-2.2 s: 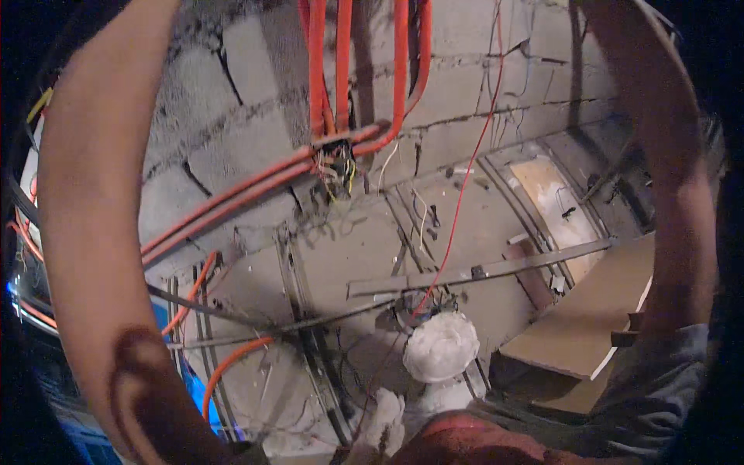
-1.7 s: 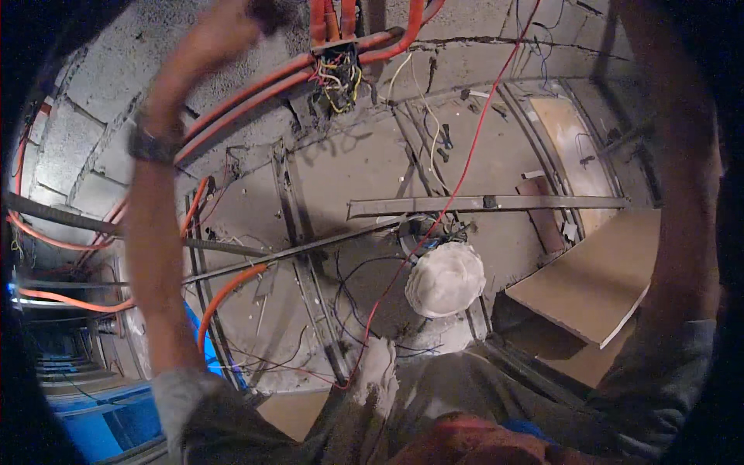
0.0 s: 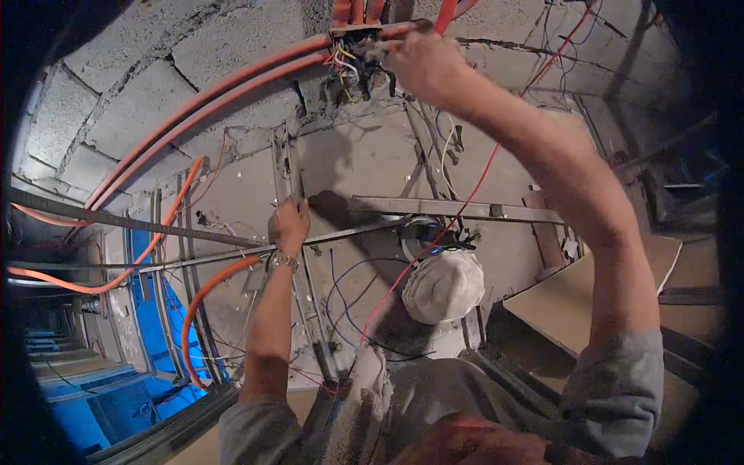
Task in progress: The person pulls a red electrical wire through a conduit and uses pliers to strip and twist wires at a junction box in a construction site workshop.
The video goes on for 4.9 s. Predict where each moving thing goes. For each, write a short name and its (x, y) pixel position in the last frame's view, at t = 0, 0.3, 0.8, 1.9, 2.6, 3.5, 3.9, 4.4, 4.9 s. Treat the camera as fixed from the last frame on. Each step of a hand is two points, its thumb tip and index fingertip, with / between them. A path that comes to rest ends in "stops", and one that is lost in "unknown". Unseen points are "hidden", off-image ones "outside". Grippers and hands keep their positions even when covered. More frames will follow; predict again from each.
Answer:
red-handled pliers: (379, 49) (385, 50) (386, 43) (372, 35) (387, 37) (385, 41) (377, 60) (407, 107) (440, 104)
right hand: (410, 68)/(405, 58) (434, 80)/(421, 66) (419, 58)/(414, 51) (412, 54)/(401, 48) (433, 58)/(424, 53) (413, 57)/(404, 50) (400, 81)/(398, 70) (430, 140)/(433, 125) (462, 144)/(457, 136)

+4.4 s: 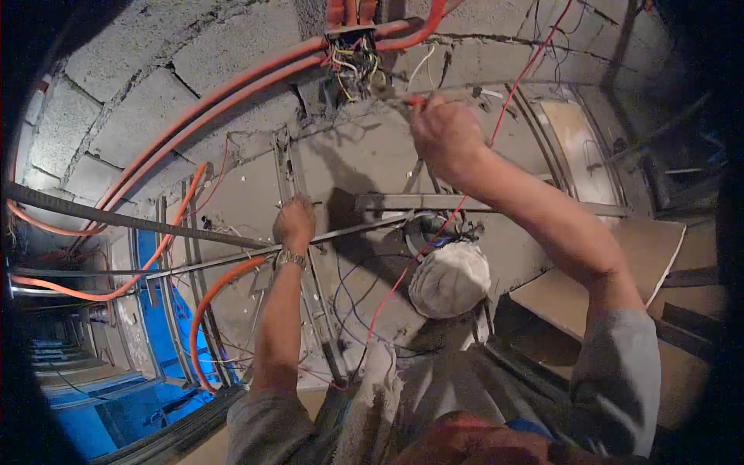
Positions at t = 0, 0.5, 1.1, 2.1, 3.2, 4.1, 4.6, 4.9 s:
red-handled pliers: (402, 102) (434, 97) (375, 43) (380, 68) (389, 50) (383, 65) (391, 76) (398, 79)
long black wire: hidden hidden hidden hidden hidden (386, 100) (400, 102) (410, 104)
right hand: (427, 133)/(430, 119) (458, 135)/(453, 128) (412, 56)/(379, 43) (420, 101)/(409, 81) (411, 74)/(393, 54) (424, 100)/(409, 83) (431, 91)/(406, 67) (437, 104)/(423, 91)

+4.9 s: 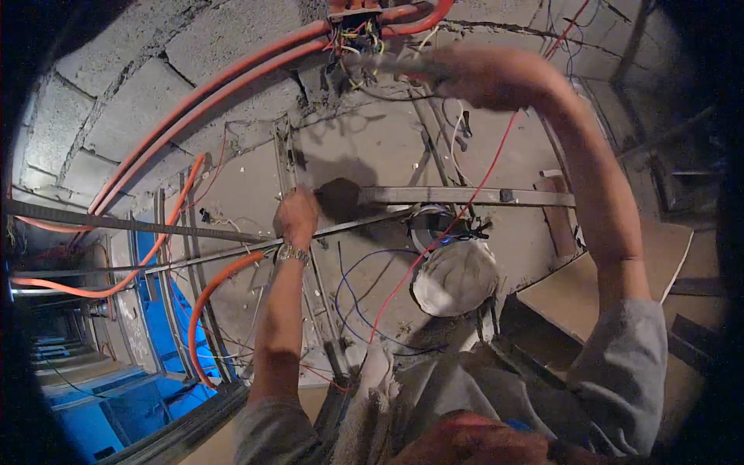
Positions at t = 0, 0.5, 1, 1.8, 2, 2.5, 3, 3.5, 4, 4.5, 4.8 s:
red-handled pliers: (405, 66) (390, 25) (384, 23) (412, 112) (422, 127) (405, 146) (429, 144) (503, 70) (468, 79) (438, 47) (418, 48)
long black wire: (389, 98) (389, 98) (389, 98) (404, 126) (411, 133) (455, 143) (400, 157) (416, 151) (414, 191) (356, 189) (356, 189)
left hand: (308, 193)/(302, 197) (311, 188)/(305, 192) (310, 191)/(303, 193) (308, 193)/(303, 194) (309, 192)/(302, 195) (307, 174)/(297, 175) (329, 44)/(338, 59) (360, 72)/(363, 89) (396, 246)/(393, 261) (276, 225)/(288, 231) (274, 222)/(284, 230)
right hand: (447, 94)/(432, 79) (415, 48)/(377, 28) (406, 45)/(374, 21) (462, 163)/(447, 130) (469, 176)/(459, 145) (448, 187)/(440, 158) (471, 186)/(454, 158) (518, 116)/(510, 94) (484, 120)/(476, 109) (469, 81)/(460, 61) (464, 65)/(438, 47)

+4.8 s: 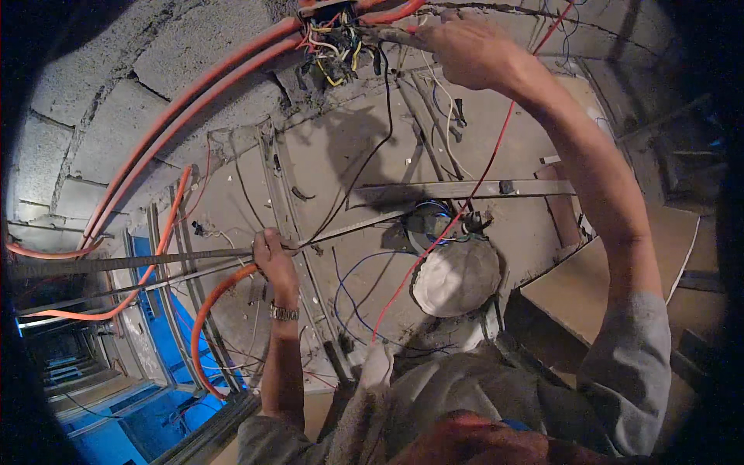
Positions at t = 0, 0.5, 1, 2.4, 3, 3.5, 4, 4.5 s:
red-handled pliers: (402, 37) (416, 39) (438, 23) (408, 38) (383, 23) (369, 31) (388, 34) (385, 46)
long black wire: (349, 189) (343, 181) (337, 178) (343, 182) (343, 178) (345, 174) (340, 172) (341, 167)
left hand: (267, 231)/(277, 238) (269, 212)/(268, 216) (272, 210)/(268, 217) stops
right hand: (454, 53)/(424, 34) (453, 70)/(439, 43) (459, 45)/(459, 31) (418, 55)/(419, 50) (384, 42)/(366, 20) (372, 54)/(375, 51) (401, 59)/(416, 65) (396, 77)/(402, 75)

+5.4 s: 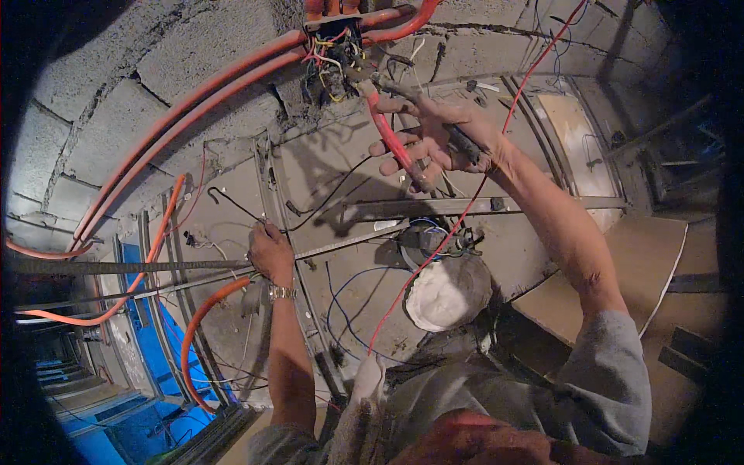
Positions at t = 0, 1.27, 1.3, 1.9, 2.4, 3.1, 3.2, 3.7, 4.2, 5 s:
red-handled pliers: (389, 108) (335, 128) (329, 128) (405, 56) (392, 62) (398, 74) (395, 83) (391, 84) (390, 82) (415, 68)
long black wire: (334, 191) (326, 203) (322, 206) (338, 187) (347, 181) (332, 178) (329, 180) (330, 183) (322, 192) (332, 183)
right hand: (425, 94)/(379, 110) (323, 160)/(324, 141) (324, 165)/(325, 151) (437, 77)/(425, 58) (426, 92)/(419, 74) (421, 107)/(419, 88) (414, 108)/(420, 99) (417, 110)/(419, 98) (422, 105)/(412, 83) (426, 99)/(430, 91)

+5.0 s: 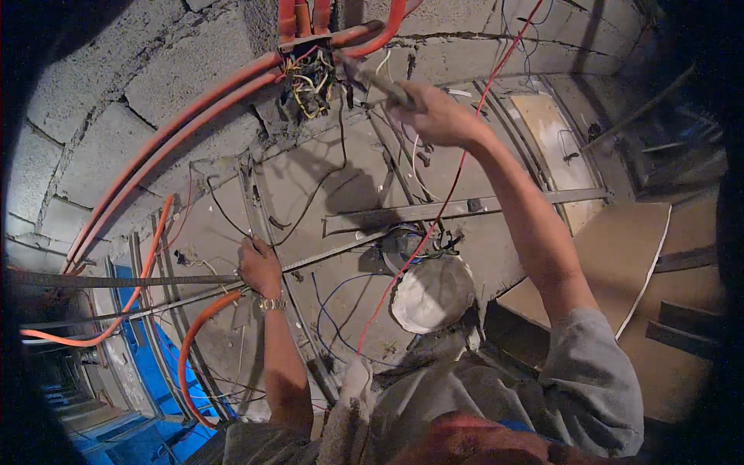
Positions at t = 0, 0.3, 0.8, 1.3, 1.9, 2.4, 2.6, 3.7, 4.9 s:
red-handled pliers: (381, 83) (369, 73) (353, 103) (338, 109) (338, 116) (426, 36) outside hidden hidden
right hand: (393, 111)/(397, 103) (380, 100)/(392, 96) (377, 131)/(360, 102) (367, 144)/(352, 119) (366, 158)/(344, 112) (429, 86)/(430, 78) outside unknown

